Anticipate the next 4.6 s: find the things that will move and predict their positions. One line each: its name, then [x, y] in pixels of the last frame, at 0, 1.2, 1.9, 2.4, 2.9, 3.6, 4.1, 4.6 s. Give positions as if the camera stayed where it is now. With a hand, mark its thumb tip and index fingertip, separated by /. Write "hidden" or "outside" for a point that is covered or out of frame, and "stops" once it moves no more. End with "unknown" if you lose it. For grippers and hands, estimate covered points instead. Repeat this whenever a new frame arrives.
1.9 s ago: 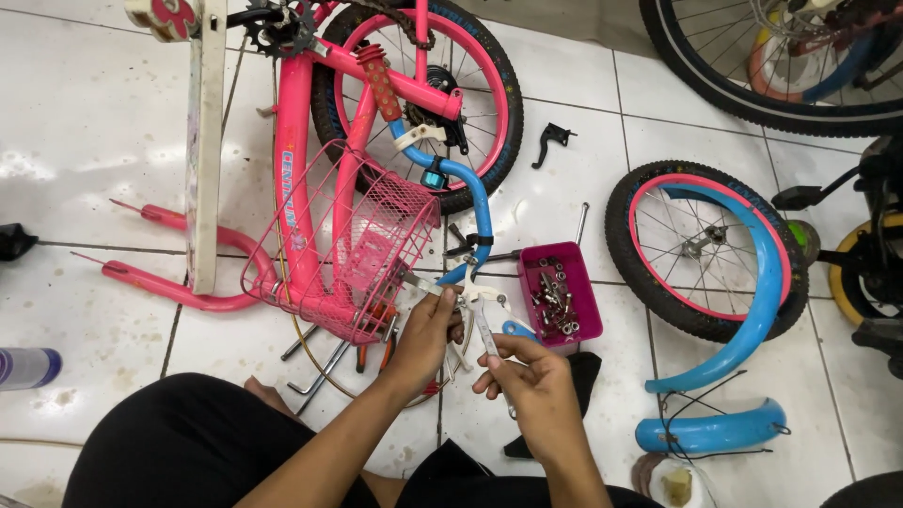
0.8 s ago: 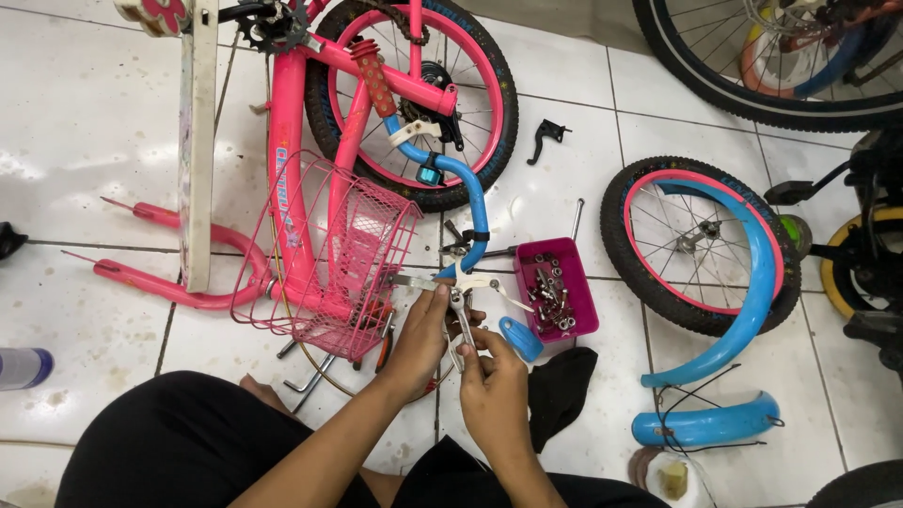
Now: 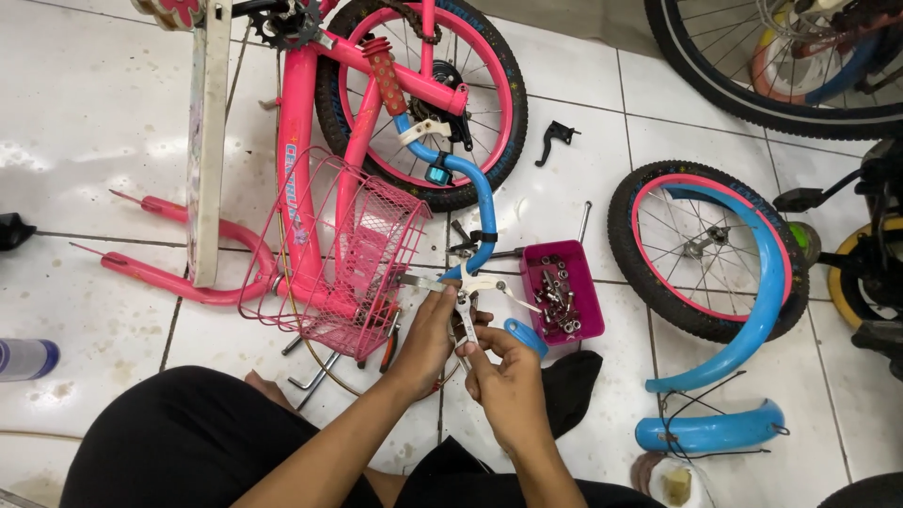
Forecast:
silver combination wrench: [471, 336] [483, 322] [489, 333] [526, 315] [495, 265] [535, 314] [523, 347] [515, 363]
pink wire bicycle basket: [340, 255] [340, 252] [342, 251] [353, 246] stops
right hand: [469, 350]/[465, 334] [485, 331]/[495, 332] [491, 347]/[480, 313] [519, 317]/[545, 290] [512, 234]/[519, 219] [580, 313]/[584, 319] [542, 357]/[554, 371] [524, 372]/[513, 393]

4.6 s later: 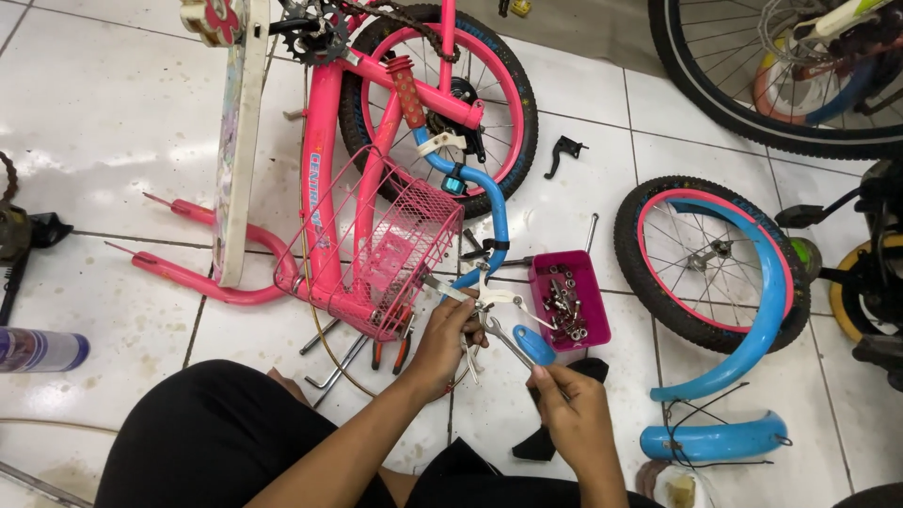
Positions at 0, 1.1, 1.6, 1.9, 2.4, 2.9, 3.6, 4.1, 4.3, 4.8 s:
silver combination wrench: [528, 363] [493, 355] [523, 292] [542, 270] [495, 365] [486, 358] [501, 362] [509, 358] [505, 367] [521, 347]
right hand: [537, 371]/[525, 392] [494, 363]/[478, 385] [527, 292]/[529, 282] [556, 271]/[552, 262] [498, 390]/[494, 368] [486, 382]/[487, 358] [504, 378]/[498, 364] [517, 374]/[515, 359] [504, 381]/[507, 364] [523, 355]/[529, 348]

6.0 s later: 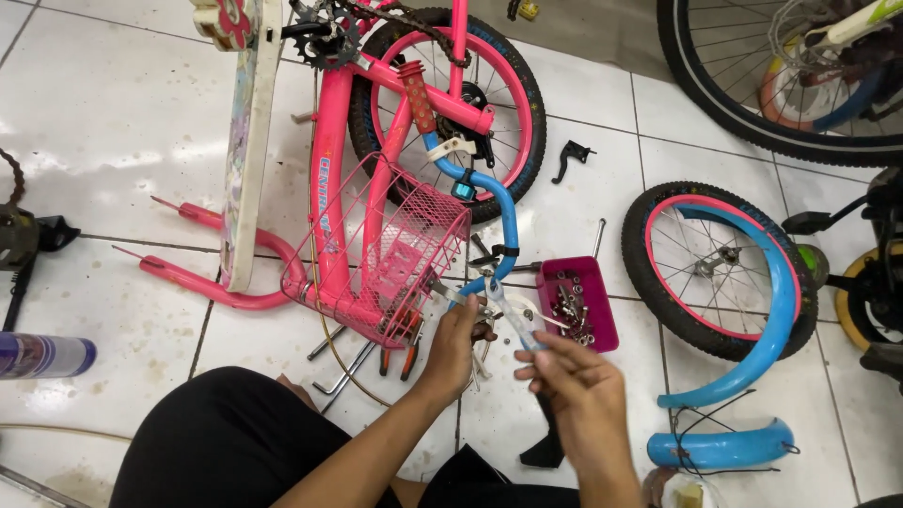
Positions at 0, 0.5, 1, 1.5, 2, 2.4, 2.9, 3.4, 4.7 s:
silver combination wrench: [522, 330] [501, 360] [498, 364] [495, 369] [512, 356] [533, 311] [546, 273] [502, 369] [527, 345]
pink wire bicycle basket: [381, 253] [378, 249] [378, 254] [375, 255] [363, 280] [364, 282] [365, 277] [367, 271] [380, 277]
left hand: [469, 298]/[491, 318] [466, 298]/[486, 314] [472, 303]/[488, 300] [472, 301]/[491, 304] [470, 302]/[488, 304] [470, 305]/[488, 305] [468, 301]/[486, 303] [471, 307]/[488, 306] [478, 312]/[493, 313]
right hand: [540, 361]/[535, 335] [506, 382]/[497, 363] [497, 384]/[489, 368] [493, 391]/[479, 373] [508, 370]/[514, 356] [533, 309]/[535, 308] [560, 272]/[558, 273] [501, 383]/[497, 381] [533, 347]/[538, 355]

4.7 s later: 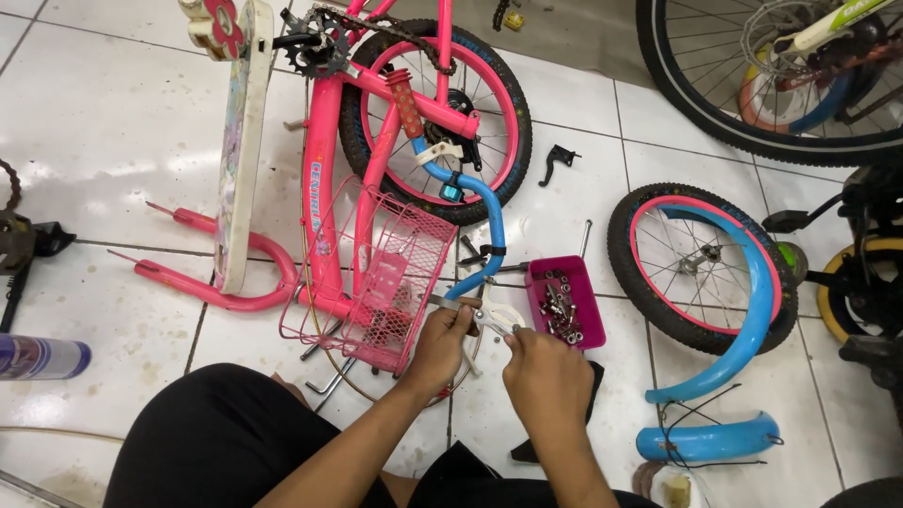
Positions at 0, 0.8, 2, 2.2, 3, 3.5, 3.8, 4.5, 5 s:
silver combination wrench: [514, 340] [523, 306] [481, 367] [480, 365] [538, 296] [491, 364] [482, 361] [516, 339] [541, 298]
pink wire bicycle basket: [371, 277] [382, 269] [382, 261] [374, 266] [378, 261] [375, 256] [375, 259] stops
right hand: [519, 341]/[524, 349] [537, 302]/[532, 297] [480, 364]/[477, 363] [477, 360]/[474, 357] [543, 297]/[540, 298] [490, 370]/[485, 370] [482, 368]/[474, 370] [524, 345]/[525, 344] [556, 301]/[548, 298]

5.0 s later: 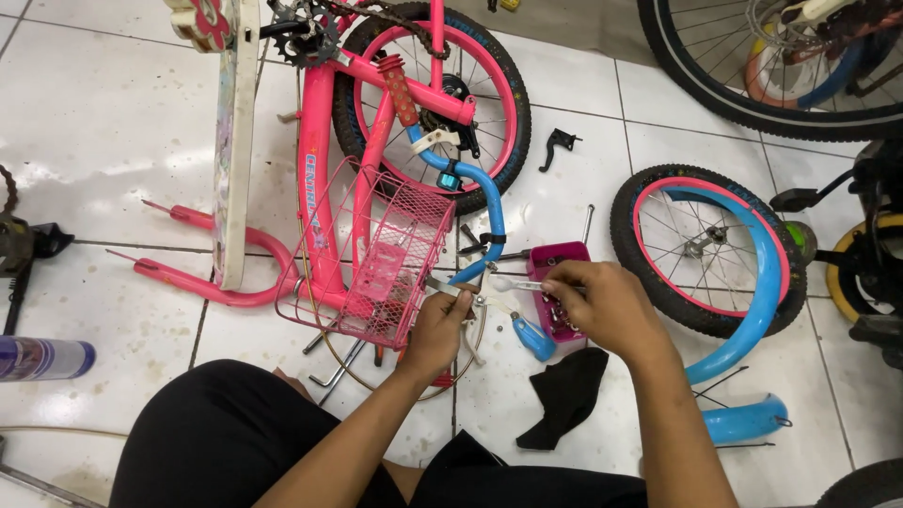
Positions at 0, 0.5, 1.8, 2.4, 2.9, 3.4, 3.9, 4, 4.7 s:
silver combination wrench: [542, 286] [492, 347] [494, 340] [551, 325] [492, 363] [476, 354] [513, 340] [514, 339] [530, 328]
pink wire bicycle basket: [370, 255] [370, 238] [366, 248] [389, 242] [385, 241] [376, 241] [386, 239] stops
right hand: [557, 290]/[549, 286] [495, 354]/[488, 360] [494, 342]/[491, 337] [557, 328]/[559, 331] [490, 358]/[476, 361] [477, 350]/[469, 355] [507, 346]/[506, 350] [508, 345]/[512, 352] [527, 329]/[533, 344]

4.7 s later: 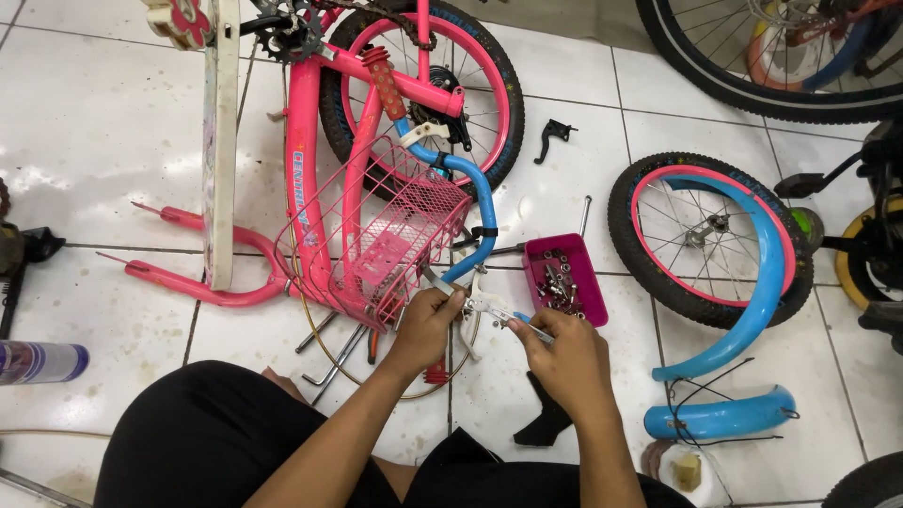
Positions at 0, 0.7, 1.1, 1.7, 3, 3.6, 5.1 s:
silver combination wrench: [522, 325] [480, 343] [465, 343] [509, 320] [457, 346] [503, 324] [475, 305]
pink wire bicycle basket: [380, 234] [367, 236] [368, 238] [355, 261] [364, 251] [371, 243] [377, 240]
left hand: [462, 290]/[466, 319] [450, 290]/[465, 289] [450, 289]/[466, 290] [451, 288]/[465, 293] [448, 287]/[463, 293] [453, 290]/[465, 297] [455, 292]/[461, 319]
right hand: [518, 326]/[525, 340] [480, 345]/[473, 350] [463, 348]/[458, 351] [492, 314]/[519, 316] [453, 350]/[448, 346] [502, 325]/[502, 331] [466, 311]/[466, 304]

